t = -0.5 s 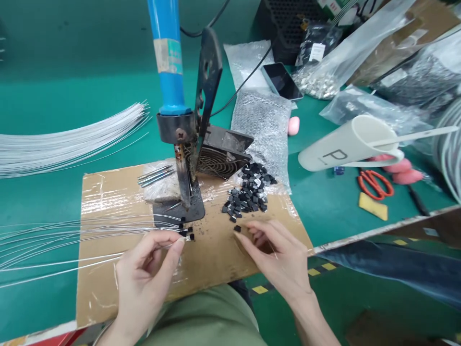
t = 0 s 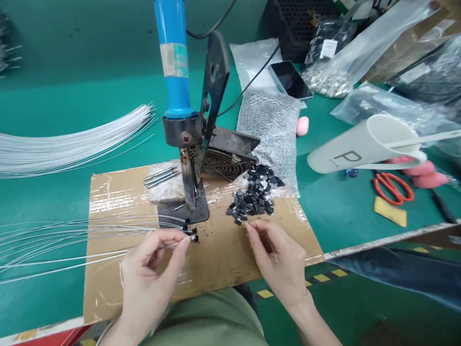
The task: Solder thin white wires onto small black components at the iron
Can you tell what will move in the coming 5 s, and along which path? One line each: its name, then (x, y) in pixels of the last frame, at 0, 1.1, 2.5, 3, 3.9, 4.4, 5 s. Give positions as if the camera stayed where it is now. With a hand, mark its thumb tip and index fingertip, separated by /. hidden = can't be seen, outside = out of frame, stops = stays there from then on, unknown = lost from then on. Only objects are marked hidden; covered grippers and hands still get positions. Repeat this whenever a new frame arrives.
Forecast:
pair of thin white wires: (90, 259) (93, 251) (93, 250) (92, 245) (95, 235) (96, 231) (96, 230)
small black component: (243, 224) (195, 237) (200, 240) (197, 232) (195, 215) stops
thin silver solder wire: hidden (228, 249) (217, 228) (228, 254) (227, 246) stops
left hand: (184, 241)/(183, 244) (187, 244)/(187, 250) (190, 242)/(190, 252) (189, 235)/(189, 242) (187, 221)/(185, 223) (189, 217)/(186, 219) (189, 218)/(186, 220)
right hand: (248, 228)/(245, 230) (197, 238)/(193, 238) (215, 235)/(197, 227) (219, 245)/(224, 259) (208, 234)/(213, 245) stops

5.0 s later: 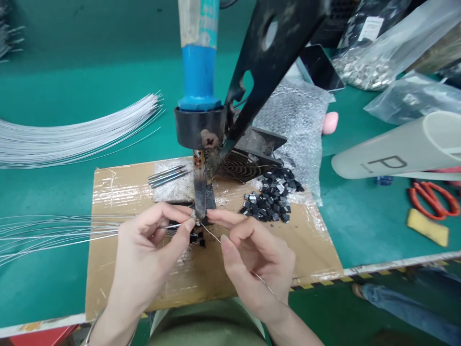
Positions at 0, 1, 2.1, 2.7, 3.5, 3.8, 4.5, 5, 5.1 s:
thin silver solder wire: (240, 259) (238, 256) (238, 261) (237, 263) (238, 263) (238, 264) (237, 268) (235, 270) (234, 271)
right hand: (219, 240)/(226, 256) (217, 240)/(224, 256) (216, 243)/(222, 257) (215, 242)/(221, 256) (216, 239)/(220, 254) (215, 241)/(220, 256) stops

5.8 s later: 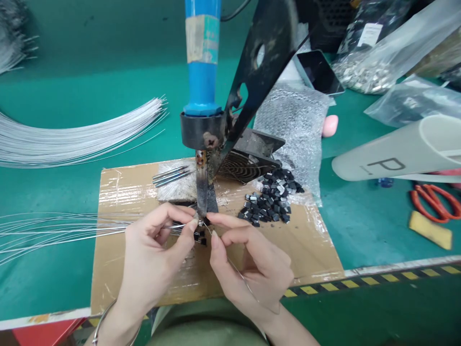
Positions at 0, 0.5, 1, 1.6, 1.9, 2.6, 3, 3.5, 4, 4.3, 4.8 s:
thin silver solder wire: (235, 267) (235, 268) (235, 268) (235, 269) (235, 269) (255, 253) (293, 250) (297, 248) stops
pair of thin white wires: hidden hidden hidden hidden hidden hidden hidden hidden hidden (69, 170) (58, 170)
left hand: (197, 222)/(198, 226) (196, 222)/(197, 228) (197, 222)/(197, 228) (196, 224)/(197, 229) (197, 223)/(198, 229) (187, 226)/(188, 232) (147, 206)/(152, 200) (122, 149)/(124, 151) (130, 150)/(127, 148) (120, 146)/(121, 148) (121, 147)/(122, 149)
right hand: (216, 239)/(219, 253) (215, 238)/(218, 251) (216, 237)/(217, 250) (215, 237)/(216, 249) (214, 237)/(215, 250) (236, 225)/(235, 235) (275, 219)/(276, 230) (277, 215)/(277, 227) stops

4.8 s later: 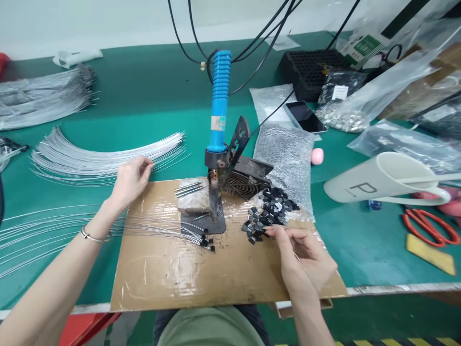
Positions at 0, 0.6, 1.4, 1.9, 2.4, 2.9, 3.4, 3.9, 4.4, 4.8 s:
thin silver solder wire: (296, 257) (241, 278) (245, 278) (242, 277) (242, 268) (242, 258) (243, 257) stops
pair of thin white wires: (108, 180) (109, 220) (112, 230) (134, 240) stops
left hand: (152, 166)/(152, 167) (143, 256)/(137, 267) (159, 261)/(155, 268) (214, 267)/(212, 279) (209, 250)/(204, 262) (209, 252)/(207, 265) (208, 253)/(208, 268) (208, 254)/(208, 268) (206, 251)/(207, 263) (205, 252)/(209, 261)
right hand: (277, 227)/(277, 236) (229, 287)/(222, 284) (217, 268)/(224, 283) (218, 265)/(221, 278) (249, 240)/(225, 248) (217, 252)/(211, 254) (219, 251)/(215, 257) (219, 250)/(216, 259) (219, 248)/(215, 255) (221, 247)/(216, 254)

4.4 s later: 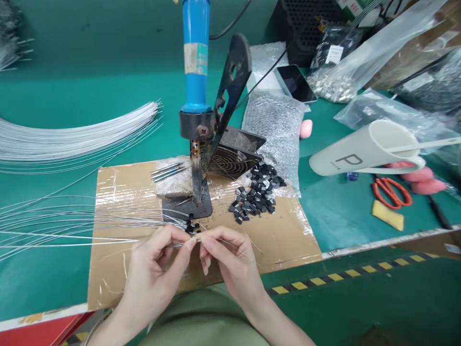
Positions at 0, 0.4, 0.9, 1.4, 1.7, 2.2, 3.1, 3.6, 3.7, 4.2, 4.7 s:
left hand: (189, 241)/(191, 253) (189, 242)/(193, 251) (191, 241)/(194, 251) (192, 241)/(195, 251) (192, 240)/(193, 248) (188, 235)/(191, 245) (188, 242)/(194, 249) (189, 241)/(194, 247) (189, 241)/(194, 247) (190, 236)/(192, 242) (188, 233)/(189, 238)
right hand: (203, 238)/(198, 245) (205, 237)/(200, 245) (206, 238)/(200, 244) (206, 237)/(203, 248) (206, 237)/(202, 246) (206, 233)/(196, 234) (201, 238)/(202, 245) (203, 237)/(201, 244) (203, 236)/(201, 244) (208, 237)/(202, 233) (241, 219)/(237, 218)

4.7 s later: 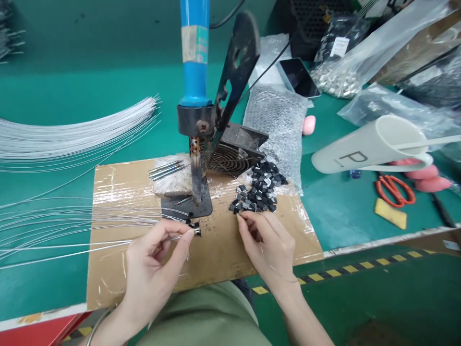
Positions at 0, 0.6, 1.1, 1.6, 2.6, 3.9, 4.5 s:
thin silver solder wire: hidden (264, 242) (248, 242) (245, 247) (229, 234) (232, 236) (232, 237)
pair of thin white wires: (94, 246) (93, 244) (96, 239) (98, 238) (99, 234) (99, 221) (96, 222)
small black component: (236, 211) (227, 224) (211, 227) (202, 226) (205, 224) (200, 206) (200, 206)
left hand: (187, 233)/(189, 238) (185, 231)/(184, 235) (189, 229)/(191, 235) (193, 233)/(196, 239) (192, 227)/(194, 234) (192, 210)/(191, 215) (190, 210)/(191, 215)
right hand: (242, 218)/(237, 217) (228, 223)/(230, 223) (212, 226)/(208, 224) (204, 228)/(198, 224) (235, 227)/(226, 225) (214, 221)/(219, 232) (216, 220)/(220, 234)

